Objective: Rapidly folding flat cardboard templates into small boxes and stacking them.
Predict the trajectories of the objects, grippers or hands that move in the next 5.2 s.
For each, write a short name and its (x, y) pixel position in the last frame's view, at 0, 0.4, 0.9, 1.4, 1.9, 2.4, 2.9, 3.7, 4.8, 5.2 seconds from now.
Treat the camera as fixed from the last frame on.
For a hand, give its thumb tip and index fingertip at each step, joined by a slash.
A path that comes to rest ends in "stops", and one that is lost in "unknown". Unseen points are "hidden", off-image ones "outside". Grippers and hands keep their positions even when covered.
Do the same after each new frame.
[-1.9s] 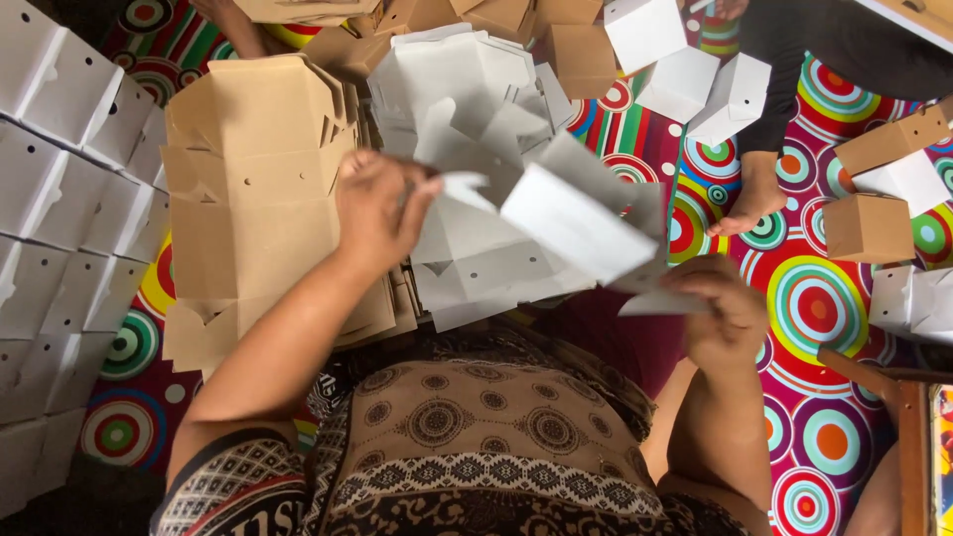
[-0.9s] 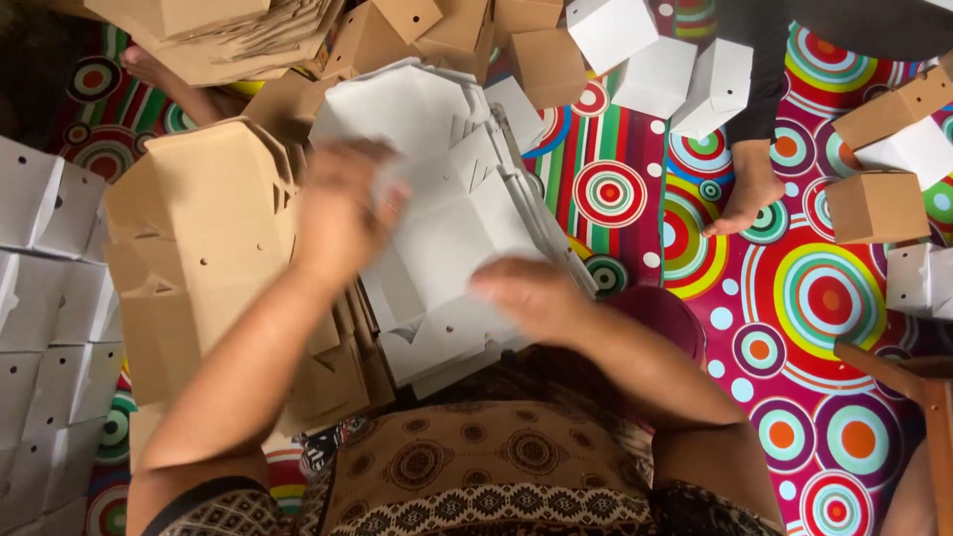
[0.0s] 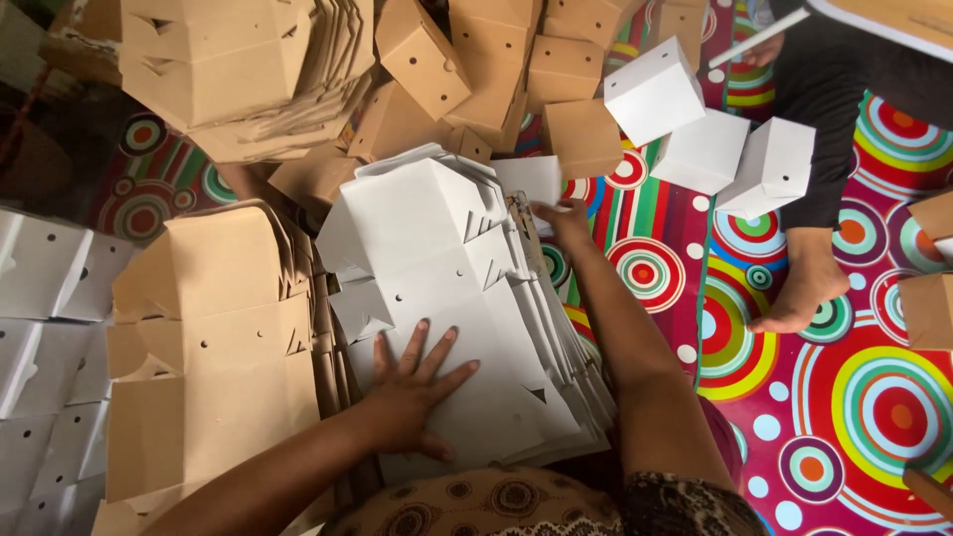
white cardboard box: (529, 186) (618, 208) (442, 380) (425, 498) (415, 407) (407, 400) (414, 397) (462, 345) (500, 352) (481, 363)
left hand: (449, 463)/(476, 364) (471, 421)/(460, 341) (336, 398)/(424, 351) outside/(411, 389) (330, 475)/(291, 353) (407, 459)/(318, 376) (444, 471)/(334, 422) (445, 441)/(447, 407) (425, 413)/(419, 412) (439, 397)/(431, 399)
right hand: (536, 207)/(561, 198) (633, 283)/(709, 215) (483, 443)/(481, 475) (462, 528)/(461, 488) (564, 499)/(574, 467) (452, 478)/(473, 478) (469, 461)/(496, 458) (478, 451)/(474, 444) (513, 428)/(511, 431) (503, 433)/(503, 435)

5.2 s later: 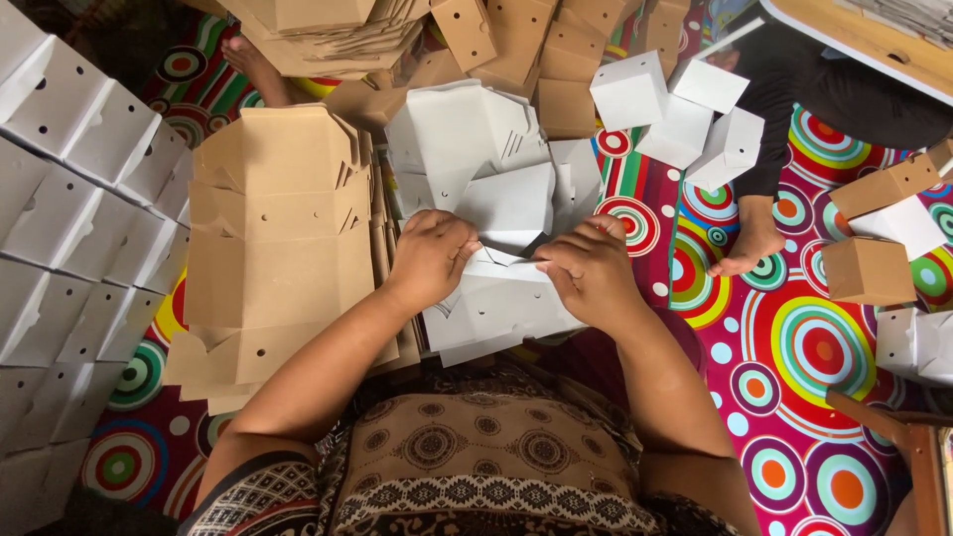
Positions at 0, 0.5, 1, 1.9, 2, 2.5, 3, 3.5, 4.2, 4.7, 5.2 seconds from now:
white cardboard box: (518, 213) (515, 209) (509, 192) (497, 302) stops
white cardboard box: (576, 167) (576, 167) (576, 167) (576, 167) (576, 167) (579, 130) (666, 80) (560, 177) (538, 186) (505, 199) (509, 197)
left hand: (480, 239)/(471, 245) (477, 236)/(469, 243) (399, 172)/(399, 175) (467, 240)/(452, 182) (464, 244)/(450, 184) (485, 275)/(479, 211) (534, 250)/(490, 150) (467, 214)/(476, 180) (458, 223)/(479, 215) (448, 234)/(447, 204) (529, 292)/(427, 220)
right hand: (536, 258)/(536, 260) (536, 258)/(537, 255) (537, 284)/(518, 278) (495, 329)/(499, 276) (513, 329)/(505, 296) (566, 181)/(563, 171) (670, 144)/(667, 134) (653, 180)/(674, 154) (536, 270)/(550, 255) (530, 265)/(548, 263) (532, 248)/(540, 212)

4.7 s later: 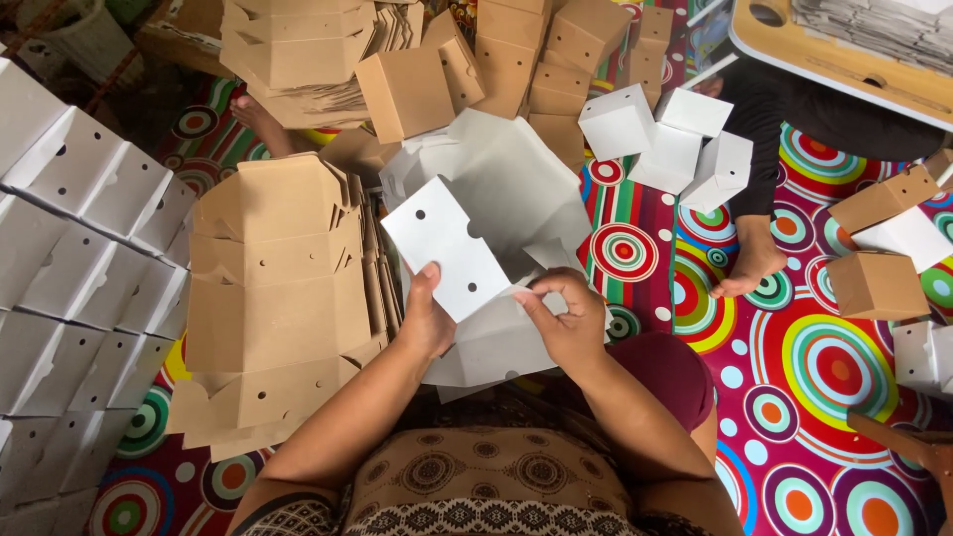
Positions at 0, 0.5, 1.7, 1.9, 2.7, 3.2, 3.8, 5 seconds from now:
white cardboard box: (479, 238) (479, 238) (471, 229) (476, 229) (492, 239) (468, 332) stops
brown cardboard box: (405, 94) (405, 94) (405, 94) (405, 94) (405, 94) (410, 95) (490, 188) (475, 230)
left hand: (434, 269)/(436, 239) (516, 321)/(412, 258) (461, 266)/(458, 273) (460, 251)/(462, 259) (444, 180)/(433, 154) (412, 115)/(369, 107) (456, 189)/(437, 170) (404, 246)/(454, 243)
right hand: (515, 296)/(532, 293) (512, 281)/(517, 246) (518, 292)/(534, 293) (524, 288)/(533, 297) (460, 383)/(446, 345) (473, 376)/(456, 344) (491, 242)/(490, 224) (499, 282)/(511, 278)

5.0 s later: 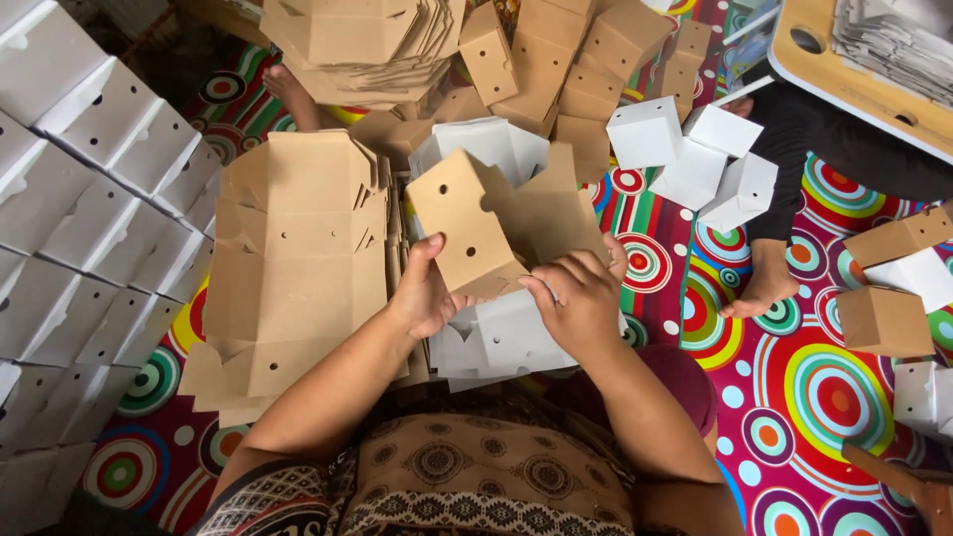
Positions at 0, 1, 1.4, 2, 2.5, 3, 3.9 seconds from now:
brown cardboard box: (499, 223) (456, 212) (496, 163) (512, 244) (434, 207) (335, 256) (319, 277)
left hand: (429, 231)/(475, 234) (493, 296)/(397, 220) (468, 272)/(471, 235) (478, 261)/(467, 256) (247, 136)/(234, 144) (210, 185)/(196, 166) (373, 376)/(367, 265)
right hand: (520, 276)/(532, 274) (487, 250)/(502, 215) (483, 228)/(474, 239) (527, 242)/(523, 248) (426, 355)/(425, 339) (268, 392)/(243, 395) (519, 70)/(521, 62)

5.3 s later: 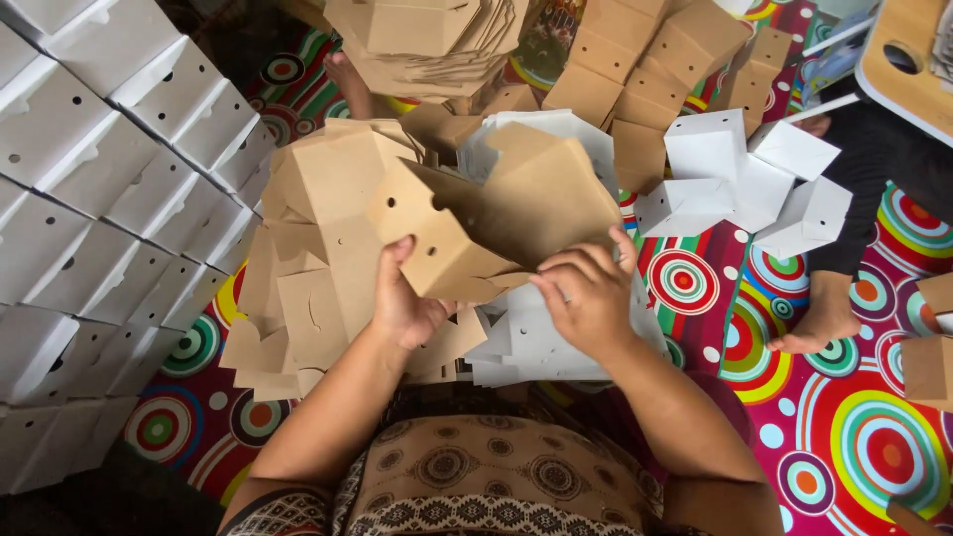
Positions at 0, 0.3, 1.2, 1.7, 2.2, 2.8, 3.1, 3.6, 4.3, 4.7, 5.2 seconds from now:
brown cardboard box: (484, 223) (507, 228) (488, 148) (474, 193) (486, 212) (489, 205) (504, 200) (344, 234) (337, 225) stops
white cardboard box: (683, 207) (683, 207) (683, 207) (683, 207) (683, 207) (683, 207) (683, 207) (683, 207) (683, 207) (727, 209) (753, 276)
left hand: (407, 235)/(447, 236) (458, 272)/(479, 253) (496, 299)/(499, 255) (469, 264)/(466, 265) (461, 255)/(457, 256) (498, 274)/(502, 251) (477, 215)/(468, 228) (245, 212)/(254, 192) (405, 387)/(403, 289) (369, 352)/(391, 286) (347, 322)/(388, 287)
right hand: (529, 273)/(544, 281) (522, 286)/(529, 271) (506, 250)/(503, 257) (516, 259)/(509, 263) (530, 272)/(530, 276) (541, 264)/(531, 259) (624, 246)/(628, 244) (326, 387)/(300, 375) (620, 173)/(620, 157) (653, 184)/(671, 183) (604, 203)/(619, 158)

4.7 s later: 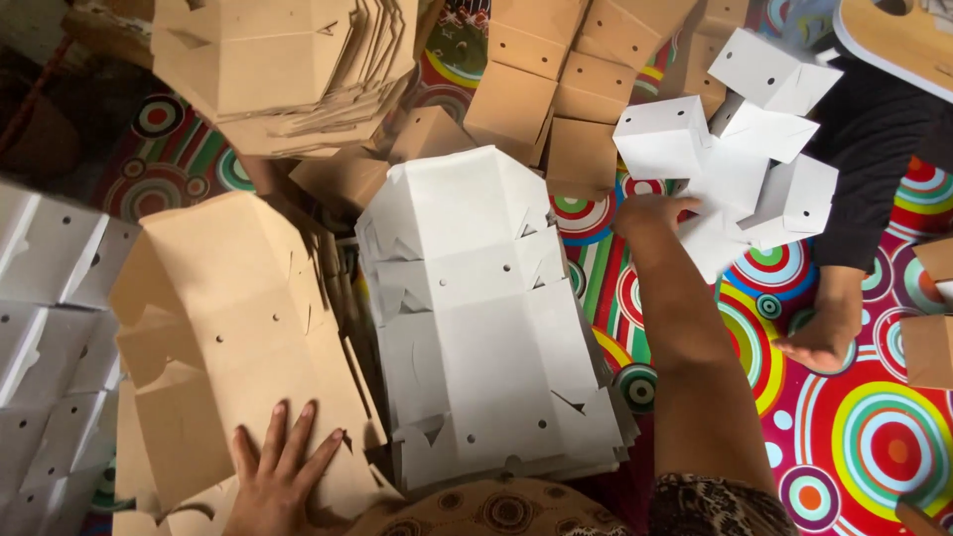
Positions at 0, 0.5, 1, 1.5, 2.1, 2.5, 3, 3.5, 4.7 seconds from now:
white cardboard box: (712, 238) (750, 305) stops
brown cardboard box: (581, 158) (594, 193) (662, 306) (676, 304) (513, 414) (494, 435) (503, 493) (496, 501) (342, 431)
left hand: (333, 500)/(341, 430) (301, 469)/(338, 428) outside/(339, 444) outside/(364, 406) (516, 506)/(447, 399) (503, 488)/(496, 517) outside outside (303, 522)/(124, 472)
right hand: (626, 221)/(645, 216) (576, 250)/(584, 198) (613, 327)/(655, 272) (701, 352)/(701, 298) (570, 517)/(589, 423) (542, 452)/(534, 433) (539, 416)/(535, 402) (525, 414)/(524, 400) (492, 478)/(502, 453)

